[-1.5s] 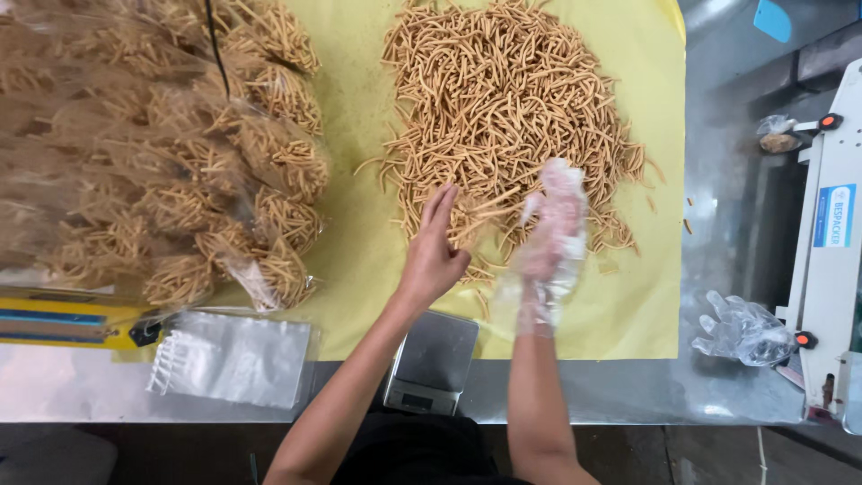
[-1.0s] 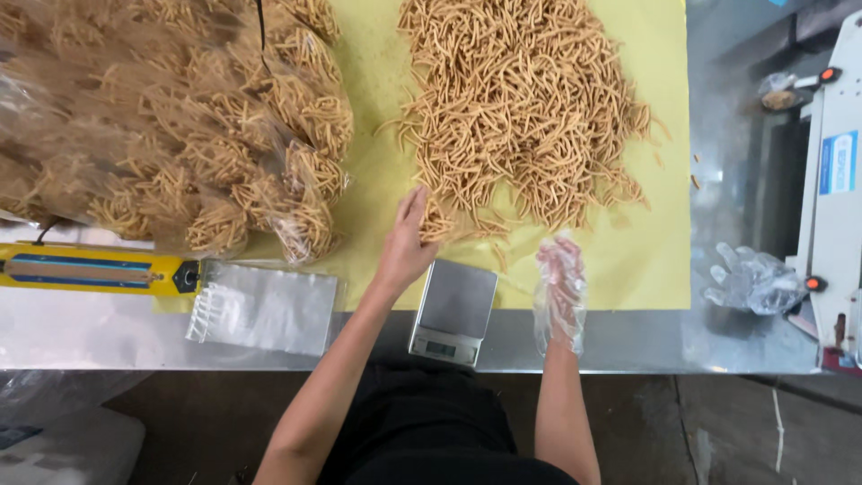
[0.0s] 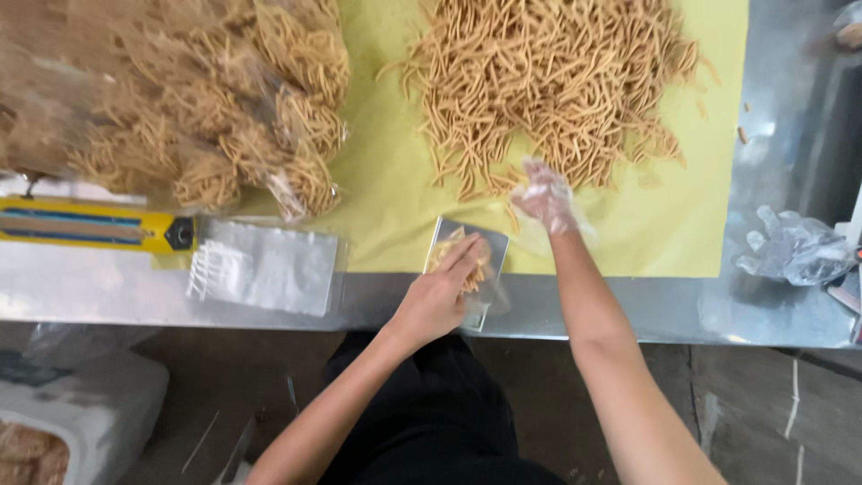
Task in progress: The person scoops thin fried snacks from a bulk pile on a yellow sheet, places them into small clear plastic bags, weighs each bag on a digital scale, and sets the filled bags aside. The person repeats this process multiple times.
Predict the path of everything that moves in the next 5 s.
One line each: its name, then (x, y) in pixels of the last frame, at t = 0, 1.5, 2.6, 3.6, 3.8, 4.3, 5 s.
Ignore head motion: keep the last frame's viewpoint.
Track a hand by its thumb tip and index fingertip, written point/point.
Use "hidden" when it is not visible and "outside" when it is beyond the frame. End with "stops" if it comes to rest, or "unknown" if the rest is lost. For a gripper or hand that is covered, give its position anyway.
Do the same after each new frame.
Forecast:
small clear plastic bag of snacks: (465, 265) (480, 249) (473, 256) stops
left hand: (463, 295)/(484, 234) (445, 261)/(457, 230) (424, 279)/(431, 250) (413, 275)/(418, 246) (414, 276)/(421, 247) (421, 281)/(426, 251) (419, 283)/(423, 256)
right hand: (509, 196)/(526, 156) (543, 213)/(548, 214) (530, 190)/(545, 177) (524, 181)/(526, 180) (541, 183)/(543, 175) (522, 258)/(521, 245) (504, 209)/(509, 200)

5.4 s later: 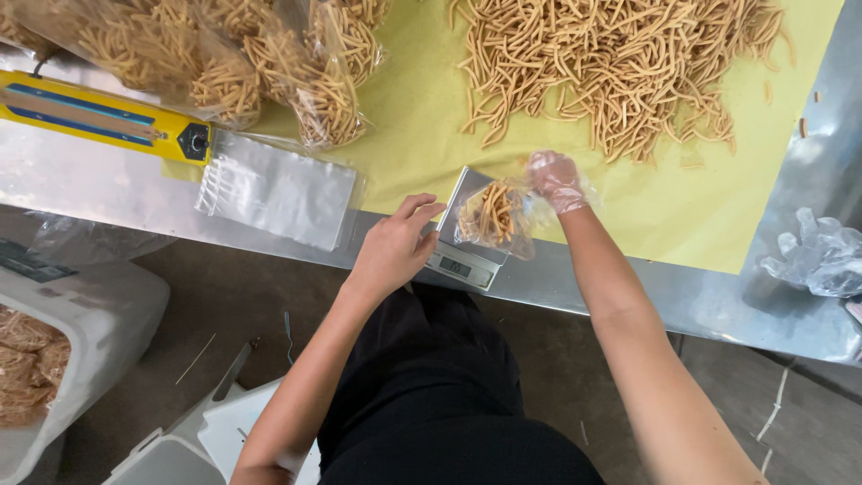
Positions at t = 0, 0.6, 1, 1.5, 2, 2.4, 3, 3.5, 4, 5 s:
left hand: (435, 237)/(442, 208) (440, 232)/(447, 201) (436, 233)/(439, 204) (434, 235)/(438, 206) (437, 236)/(441, 206) (435, 234)/(439, 202) (389, 216)/(387, 186) (404, 202)/(403, 173) (426, 222)/(429, 191) (413, 259)/(415, 231)
right hand: (531, 169)/(535, 167) (543, 217)/(547, 201) (571, 185)/(586, 182) (592, 194)/(606, 192) (583, 191)/(587, 192) (556, 199)/(552, 192) (478, 107)/(490, 107) (517, 136)/(522, 137) (586, 169)/(595, 173) (544, 147)/(547, 143)

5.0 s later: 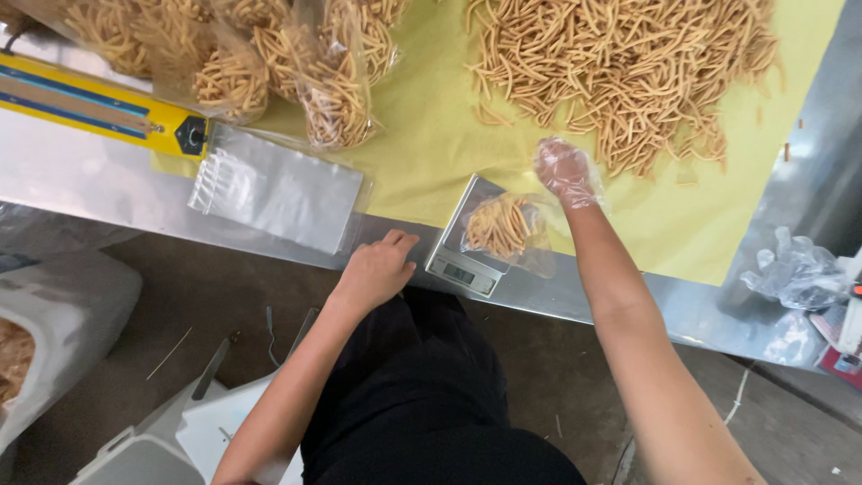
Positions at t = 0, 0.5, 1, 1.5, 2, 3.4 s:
left hand: (411, 267)/(413, 238) (417, 253)/(420, 223) (415, 251)/(416, 221) (384, 246)/(380, 217) (412, 236)/(414, 207) (409, 243)/(408, 212)
right hand: (540, 154)/(543, 151) (588, 168)/(594, 162) (566, 142)/(573, 137) (490, 130)/(490, 133) (569, 210)/(572, 214) (582, 165)/(584, 164)

